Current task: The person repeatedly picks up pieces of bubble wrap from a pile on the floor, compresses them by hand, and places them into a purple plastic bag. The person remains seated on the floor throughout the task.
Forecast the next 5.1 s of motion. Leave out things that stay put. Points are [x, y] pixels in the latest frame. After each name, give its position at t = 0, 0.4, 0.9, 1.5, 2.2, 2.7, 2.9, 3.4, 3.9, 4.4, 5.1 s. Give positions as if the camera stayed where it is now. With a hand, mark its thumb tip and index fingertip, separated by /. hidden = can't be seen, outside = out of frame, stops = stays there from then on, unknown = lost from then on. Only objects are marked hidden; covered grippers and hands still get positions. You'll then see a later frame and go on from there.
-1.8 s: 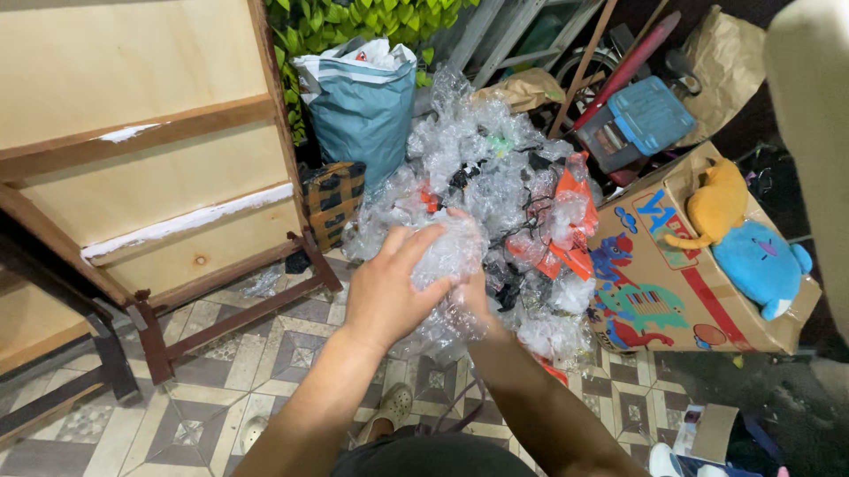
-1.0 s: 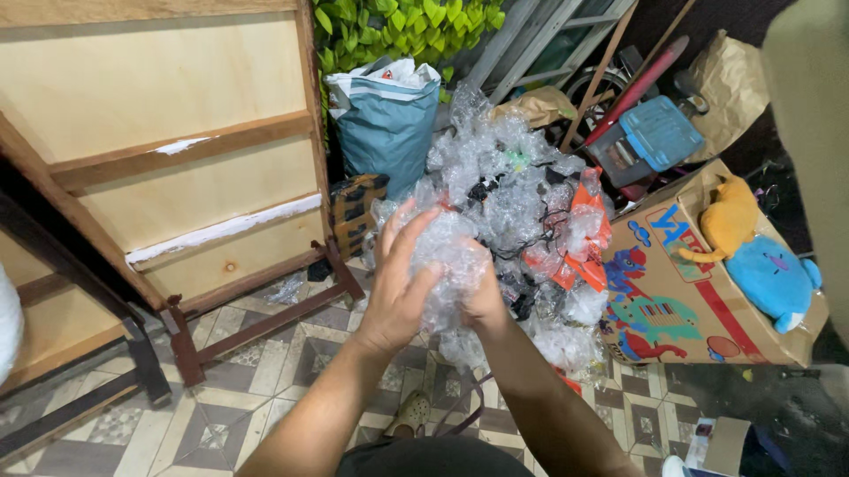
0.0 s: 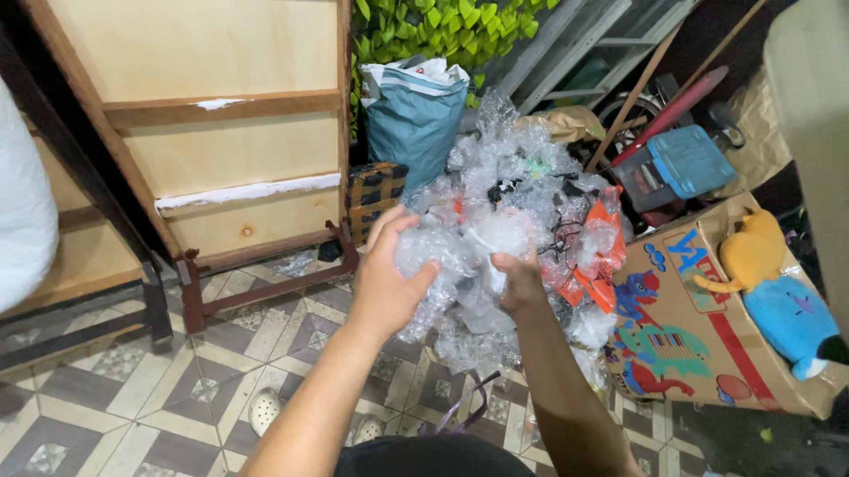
crumpled clear bubble wrap: [427, 262] [399, 299] [197, 337] outside outside hidden hidden hidden hidden hidden outside
clear bubble wrap with white label: [499, 241] [462, 261] [390, 266] [171, 327] outside outside outside outside hidden hidden hidden
left hand: [432, 267]/[412, 221] [402, 296]/[383, 261] [214, 337]/[103, 279] outside outside unknown
right hand: [495, 259]/[503, 213] [459, 274]/[455, 234] [396, 275]/[437, 209] [204, 322]/[258, 230] outside/[34, 196] outside outside outside outside unknown

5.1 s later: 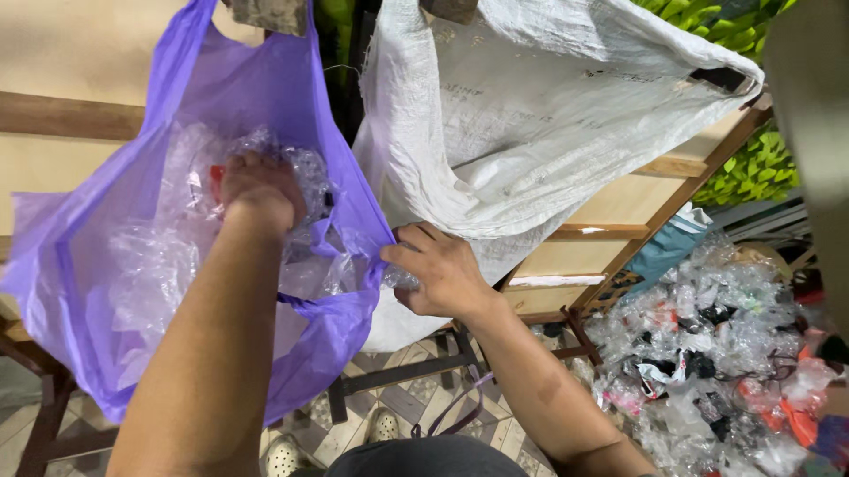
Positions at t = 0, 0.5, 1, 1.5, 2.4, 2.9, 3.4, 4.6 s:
crumpled clear bubble wrap: [276, 172] [255, 141] [255, 141] [255, 141] [255, 141] [255, 141] [255, 141] hidden
clear bubble wrap with white label: [395, 276] [430, 229] [180, 159] [209, 201] [264, 282] [264, 282] [264, 282] hidden
purple plastic bag: [199, 238] [192, 272] [252, 251] [206, 247] [250, 208] stops
left hand: [283, 189]/[277, 159] [254, 164]/[236, 112] [98, 229]/[100, 226] [118, 258]/[114, 282] [196, 312]/[106, 263] [375, 371]/[372, 371] [422, 353]/[412, 331] [580, 454]/[573, 407]
right hand: [403, 290]/[385, 254] [430, 243]/[447, 167] [184, 177]/[223, 100] [202, 248]/[203, 248] [373, 305]/[364, 279] [502, 308]/[509, 268] [537, 338]/[558, 309] outside

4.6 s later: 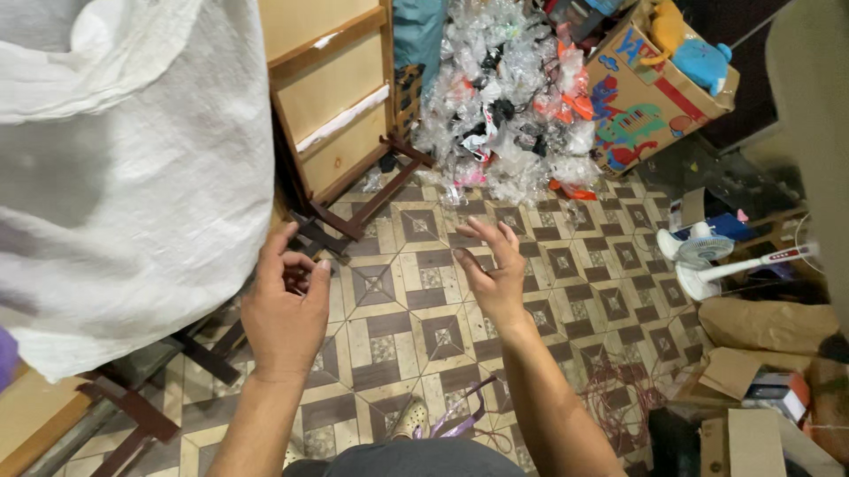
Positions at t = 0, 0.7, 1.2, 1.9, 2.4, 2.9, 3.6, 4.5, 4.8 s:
left hand: [325, 265]/[297, 233] [487, 219]/[482, 215] [507, 183]/[502, 178] [523, 130]/[511, 106] [570, 96]/[574, 83] [564, 86]/[558, 72] [557, 60]/[550, 49] [529, 104]/[528, 102] [503, 136]/[501, 137]
right hand: [458, 251]/[467, 224] [575, 219]/[578, 207] [597, 197]/[598, 188] [606, 157]/[617, 144] [625, 119]/[631, 106] [616, 96]/[618, 86] [597, 72]/[600, 59] [526, 121]/[522, 112] [503, 158]/[492, 148]

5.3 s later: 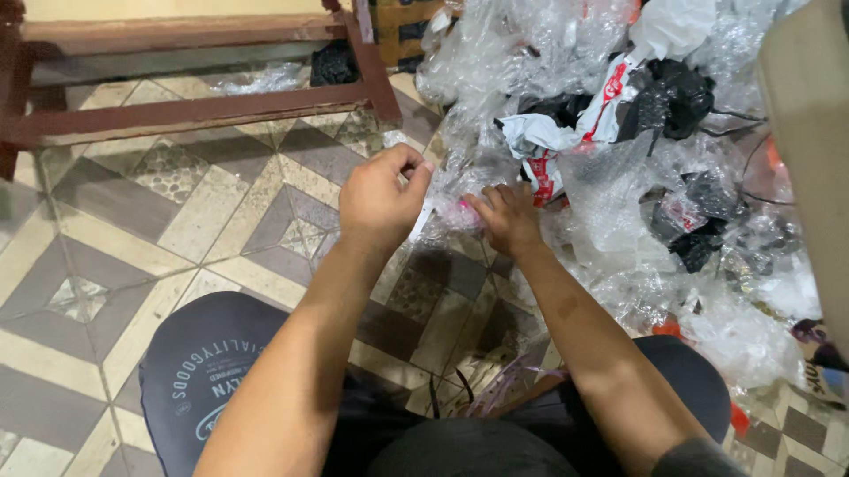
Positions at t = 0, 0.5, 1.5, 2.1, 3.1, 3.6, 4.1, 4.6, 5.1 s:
small wad of clear bubble wrap: [475, 146] [486, 129] [410, 161] [425, 147] [398, 134] [394, 137] [481, 212] outside hidden
clear plastic wrapper with red and white label: [431, 215] [431, 215] [431, 215] [431, 215] [414, 219] [425, 219] [557, 105] hidden hidden
left hand: [427, 166]/[418, 167] [425, 152]/[399, 129] [400, 132]/[419, 93] [395, 129]/[387, 77] [402, 153]/[390, 117] [396, 161]/[377, 119] [530, 236]/[523, 148] unknown
right hand: [485, 225]/[465, 198] [496, 139]/[494, 114] [412, 180]/[430, 112] [418, 177]/[409, 132] [425, 240]/[404, 197] [429, 238]/[423, 209] [593, 103]/[618, 69] unknown

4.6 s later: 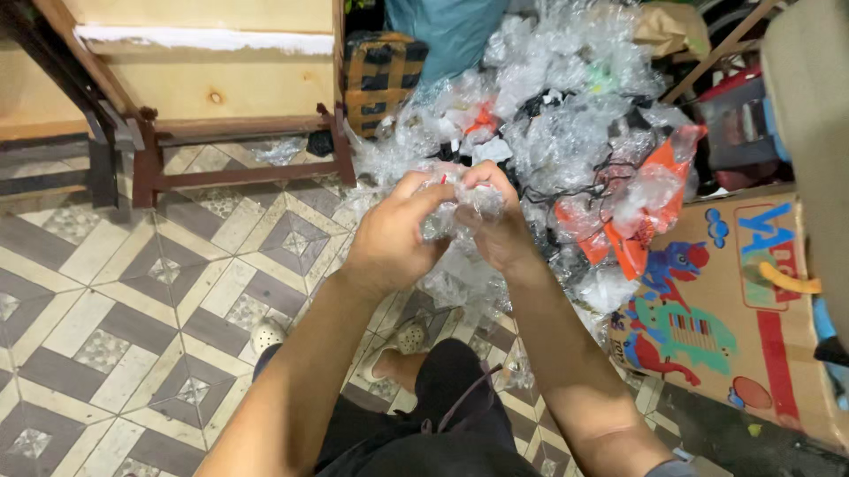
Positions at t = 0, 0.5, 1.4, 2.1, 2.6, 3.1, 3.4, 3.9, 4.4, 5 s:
small wad of clear bubble wrap: [438, 212] [413, 193] [93, 186] outside hidden hidden hidden hidden hidden hidden
clear plastic wrapper with red and white label: [478, 201] [474, 201] [465, 218] [333, 232] outside hidden hidden hidden hidden hidden
left hand: [442, 246]/[451, 198] [437, 191]/[424, 159] [152, 204]/[71, 110] outside unknown
right hand: [460, 210]/[473, 193] [460, 223]/[459, 167] [444, 213]/[456, 177] [355, 217]/[323, 163] outside unknown

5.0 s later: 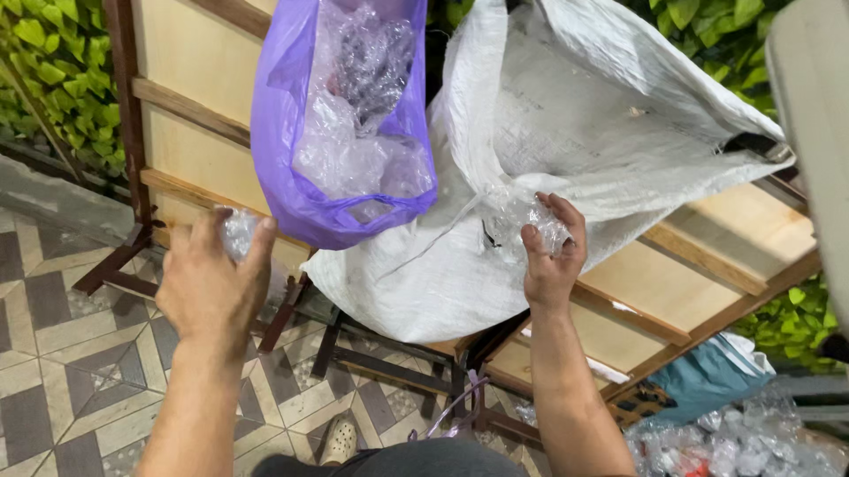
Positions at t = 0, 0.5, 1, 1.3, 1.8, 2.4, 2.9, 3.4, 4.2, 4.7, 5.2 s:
purple plastic bag: [345, 119] [345, 119] [339, 84] [337, 70] outside [376, 82] [387, 98] [360, 94] [360, 94] [360, 94] hidden
small wad of clear bubble wrap: [245, 241] [274, 66] [307, 48] [335, 52] outside [409, 63] [407, 82] [372, 20] [372, 20] hidden hidden
clear plastic wrapper with red and white label: [524, 223] [445, 78] [397, 50] [412, 105] [383, 32] [445, 81] [430, 91] outside hidden hidden hidden
left hand: [274, 223]/[223, 211] [341, 70]/[268, 41] [299, 37]/[295, 8] [320, 57]/[322, 28] outside [436, 84]/[441, 69] [434, 141]/[450, 115] [412, 66]/[420, 47] [330, 178]/[344, 156] [374, 236]/[381, 217] [484, 388]/[491, 372]
right hand: [525, 227]/[552, 197] [447, 87]/[477, 79] [356, 77]/[361, 22] [348, 109]/[348, 97] [396, 61]/[402, 2] [472, 112]/[470, 113] [471, 128]/[476, 122] [479, 148]/[486, 132] [428, 222]/[467, 203] [464, 327]/[493, 304] outside

